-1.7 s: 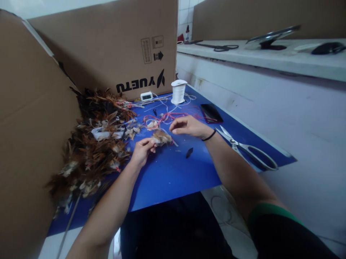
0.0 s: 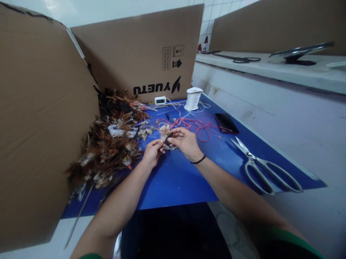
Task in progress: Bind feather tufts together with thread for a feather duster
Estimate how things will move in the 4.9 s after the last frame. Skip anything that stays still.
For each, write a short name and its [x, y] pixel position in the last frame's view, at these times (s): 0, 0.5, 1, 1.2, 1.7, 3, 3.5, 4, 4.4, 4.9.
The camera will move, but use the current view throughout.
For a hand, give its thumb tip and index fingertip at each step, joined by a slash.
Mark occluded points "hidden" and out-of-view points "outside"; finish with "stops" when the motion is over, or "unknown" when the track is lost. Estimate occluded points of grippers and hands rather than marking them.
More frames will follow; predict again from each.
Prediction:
small tan feather tuft bundle: [164, 140] [165, 139] [164, 139] [164, 139] [162, 136] [156, 132] [162, 133] [164, 136] stops
left hand: [165, 140]/[164, 143] [166, 140]/[165, 143] [166, 140]/[165, 142] [166, 141]/[165, 142] [164, 139]/[161, 141] [157, 135]/[156, 137] [162, 137]/[160, 140] [165, 139]/[164, 142] stops
right hand: [168, 140]/[171, 134] [169, 139]/[169, 134] [170, 140]/[166, 137] [169, 140]/[166, 137] [178, 134]/[176, 133] [171, 138]/[173, 138] [173, 135]/[174, 136] [169, 141]/[167, 140] stops

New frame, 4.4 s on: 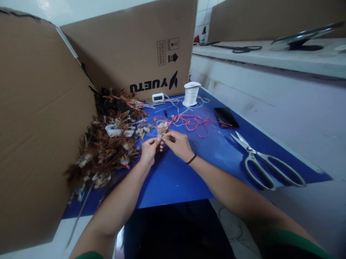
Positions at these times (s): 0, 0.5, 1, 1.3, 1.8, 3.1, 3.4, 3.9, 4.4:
small tan feather tuft bundle: [161, 135] [161, 134] [157, 133] [154, 130] [153, 130] [165, 139] stops
left hand: [162, 138]/[162, 140] [163, 138]/[162, 140] [159, 139]/[156, 142] [157, 136]/[153, 139] [156, 135]/[153, 137] [165, 141]/[164, 145] stops
right hand: [165, 139]/[163, 140] [164, 138]/[163, 139] [176, 134]/[173, 133] [178, 139]/[174, 140] [174, 145]/[172, 147] [168, 135]/[170, 131] [167, 136]/[168, 132] [168, 138]/[166, 134] [168, 139]/[166, 132]

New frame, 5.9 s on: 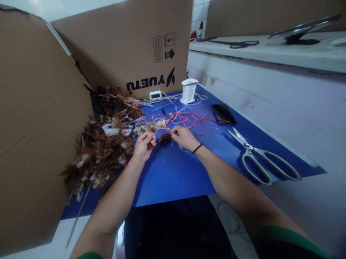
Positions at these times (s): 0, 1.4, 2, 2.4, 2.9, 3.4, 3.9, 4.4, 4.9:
small tan feather tuft bundle: [150, 129] [163, 137] [166, 139] [163, 134] [161, 133] [164, 135] [155, 131] [164, 136] [165, 137]
brown and white feather bunch: [166, 138] [166, 138] [182, 128] [178, 142] stops
left hand: [153, 134]/[150, 137] [163, 140]/[160, 142] [165, 141]/[163, 142] [163, 140]/[160, 142] [161, 137]/[156, 140] [163, 139]/[160, 141] [157, 135]/[154, 137] [164, 141]/[160, 144] [164, 141]/[162, 143]
right hand: [172, 134]/[172, 136] [169, 129]/[171, 130] [177, 120]/[179, 121] [173, 124]/[176, 124] [169, 129]/[173, 129] [169, 130]/[172, 130] [171, 129]/[174, 128] [168, 132]/[171, 131] [168, 133]/[170, 132]

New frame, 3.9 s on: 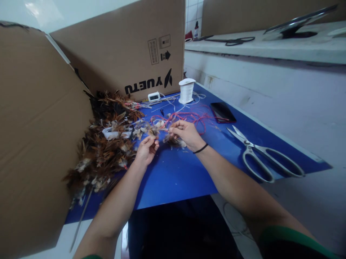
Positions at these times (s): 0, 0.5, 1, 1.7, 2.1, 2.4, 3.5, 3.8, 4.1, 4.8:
small tan feather tuft bundle: [154, 132] [163, 137] [164, 138] [164, 139] [164, 139] [165, 139] [164, 139] [164, 138] [160, 135] [157, 133]
left hand: [156, 137]/[153, 139] [162, 142]/[159, 145] [163, 142]/[161, 145] [165, 144]/[163, 146] [165, 143]/[163, 146] [165, 144]/[163, 146] [164, 144]/[162, 146] [163, 143]/[161, 145] [160, 140]/[159, 142] [157, 138]/[156, 139]
right hand: [169, 130]/[172, 129] [167, 133]/[169, 132] [166, 134]/[168, 133] [164, 135]/[167, 134] [164, 135]/[167, 134] [166, 136]/[168, 135] [167, 138]/[168, 136] [166, 138]/[167, 134] [163, 136]/[168, 132] [160, 142]/[164, 140]

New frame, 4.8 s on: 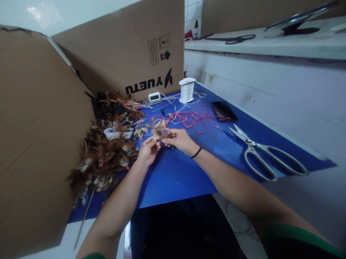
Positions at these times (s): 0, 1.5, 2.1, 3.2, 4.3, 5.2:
small gray downy feather: hidden [166, 140] [166, 142] [172, 160] stops
right hand: [161, 141]/[165, 139] [166, 139]/[166, 137] [170, 141]/[166, 139] [164, 140]/[162, 137] [163, 141]/[160, 142] [168, 139]/[166, 141]

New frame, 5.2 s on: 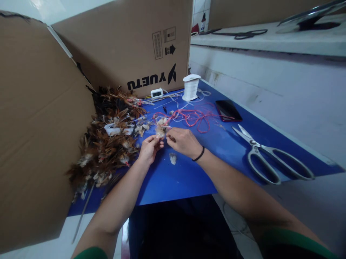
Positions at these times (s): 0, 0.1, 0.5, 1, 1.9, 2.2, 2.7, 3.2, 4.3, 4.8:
small tan feather tuft bundle: [161, 132] [161, 132] [163, 133] [163, 133] [157, 130] [155, 129] [154, 129] [157, 130] [163, 141] [165, 140]
left hand: [161, 136]/[160, 137] [162, 136]/[161, 138] [164, 136]/[162, 139] [164, 136]/[163, 139] [159, 134]/[157, 137] [157, 134]/[156, 136] [157, 133]/[155, 136] [155, 132]/[155, 135] [163, 140]/[165, 143] [164, 141]/[166, 142]
right hand: [169, 137]/[167, 139] [169, 137]/[167, 139] [169, 138]/[168, 139] [168, 139]/[167, 139] [170, 139]/[171, 140] [173, 163]/[177, 159] [175, 162]/[172, 160] [170, 159]/[171, 161] [170, 137]/[167, 140] [171, 139]/[168, 141]

